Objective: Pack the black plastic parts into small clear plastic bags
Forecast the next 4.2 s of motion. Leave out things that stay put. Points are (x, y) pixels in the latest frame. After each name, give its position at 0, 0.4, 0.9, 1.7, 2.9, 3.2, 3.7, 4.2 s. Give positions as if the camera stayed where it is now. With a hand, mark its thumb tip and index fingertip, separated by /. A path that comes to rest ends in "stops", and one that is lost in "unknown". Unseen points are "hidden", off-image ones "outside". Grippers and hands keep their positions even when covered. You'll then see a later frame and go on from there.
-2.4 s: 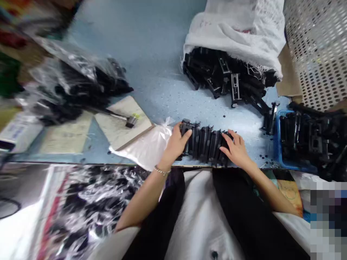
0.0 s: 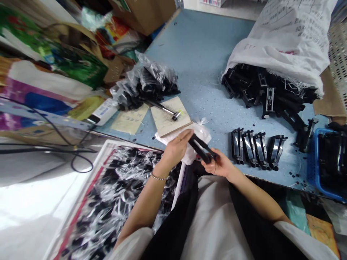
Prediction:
pair of black plastic parts: (202, 148) (193, 134) (123, 92) hidden hidden hidden hidden hidden
pair of black plastic parts: (237, 146) (237, 146) (237, 146) (226, 142) (208, 150) (206, 142) (119, 67) hidden
small clear plastic bag: (196, 138) (191, 132) (121, 87) hidden hidden hidden hidden hidden
small clear plastic bag: hidden hidden hidden (193, 141) (199, 141) (202, 137) (103, 54) hidden
left hand: (187, 143)/(196, 133) (203, 159)/(212, 149) (138, 89)/(126, 94) (192, 139)/(189, 142) (198, 157)/(210, 144) (210, 166)/(220, 151) (142, 82)/(134, 80) (188, 133)/(184, 130)
right hand: (209, 146)/(202, 156) (202, 158)/(201, 139) (228, 157)/(223, 152) (234, 138)/(229, 136) (210, 156)/(207, 148) (211, 150)/(214, 150) (220, 151)/(217, 149) (261, 144)/(250, 139)

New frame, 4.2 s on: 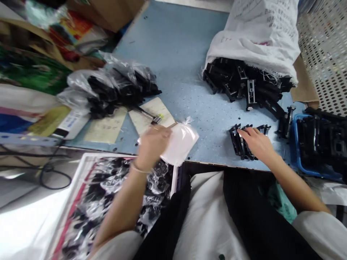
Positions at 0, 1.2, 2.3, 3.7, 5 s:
pair of black plastic parts: (237, 142) (206, 156) (108, 86) hidden hidden
pair of black plastic parts: (249, 148) (249, 148) (249, 148) (197, 133) (206, 152)
small clear plastic bag: hidden (180, 136) (94, 78) hidden hidden
left hand: (171, 133)/(168, 131) (186, 145)/(193, 133) (121, 84)/(117, 85) (192, 142)/(184, 138) (189, 150)/(195, 134)
right hand: (246, 135)/(236, 131) (214, 165)/(213, 170) (224, 150)/(219, 147) (201, 144)/(202, 145) (210, 156)/(208, 162)

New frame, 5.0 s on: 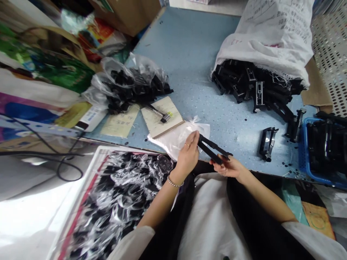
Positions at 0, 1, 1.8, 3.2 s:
pair of black plastic parts: (213, 149) (193, 110) hidden hidden
pair of black plastic parts: (267, 144) (267, 144) (269, 144) (220, 151)
small clear plastic bag: (192, 135) (191, 106) hidden hidden
left hand: (195, 148)/(202, 133) (199, 136)/(205, 132) unknown
right hand: (216, 155)/(213, 161) (208, 144)/(204, 136) (274, 137)/(262, 131) (227, 159)/(225, 160)

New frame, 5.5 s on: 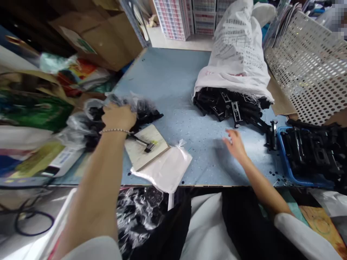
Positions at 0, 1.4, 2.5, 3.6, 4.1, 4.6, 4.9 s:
pair of black plastic parts: hidden (212, 157) (212, 171) stops
black slotted plastic part: hidden (250, 128) (217, 145) (214, 137) (214, 143) (198, 152) (212, 155)
black slotted plastic part: hidden hidden (244, 117) (244, 117) (244, 117) (240, 116) (230, 126)
left hand: (146, 108)/(140, 106) (217, 147)/(212, 145) (217, 138)/(222, 145) (215, 129)/(216, 130) (215, 131)/(220, 137) (201, 154)/(196, 148) (217, 150)/(208, 139)
right hand: (223, 137)/(224, 130) (226, 149)/(225, 149) (222, 158)/(222, 159) (224, 148)/(225, 158) (219, 157)/(221, 158) (237, 122)/(239, 118) (234, 131)/(233, 125)

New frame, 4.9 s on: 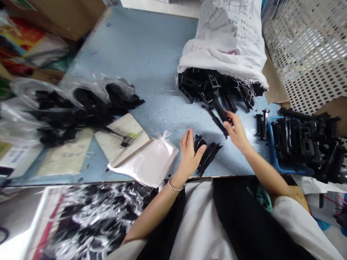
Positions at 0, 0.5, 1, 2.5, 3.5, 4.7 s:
pair of black plastic parts: (210, 157) (210, 157) (210, 157) (210, 157) (210, 157) (234, 143)
black slotted plastic part: (218, 118) (204, 139) (185, 135) hidden hidden hidden
black slotted plastic part: (262, 126) (262, 126) (262, 126) (203, 138) hidden hidden
left hand: (204, 144)/(195, 131) (203, 131)/(210, 138) (189, 132)/(185, 124) (201, 130)/(204, 133) (211, 136)/(213, 139) unknown
right hand: (224, 122)/(223, 115) (215, 123)/(213, 133) (223, 131)/(223, 130) (203, 158)/(205, 156) (216, 136)/(217, 133) (232, 147)/(226, 138)

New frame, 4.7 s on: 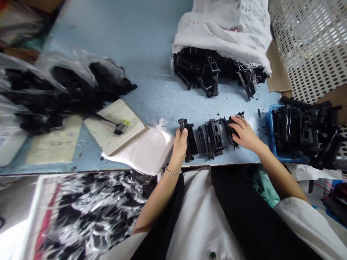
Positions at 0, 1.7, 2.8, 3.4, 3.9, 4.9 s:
pair of black plastic parts: (234, 131) (241, 129) stops
pair of black plastic parts: hidden (184, 135) (156, 132) (158, 156) (140, 135) hidden
small clear plastic bag: hidden (144, 153) (134, 158) (144, 150) (126, 136) hidden
right hand: (232, 135)/(226, 126) (192, 155)/(192, 142) (163, 144)/(160, 142) (172, 155)/(160, 167) (154, 171)/(150, 149) (201, 132)/(195, 137)

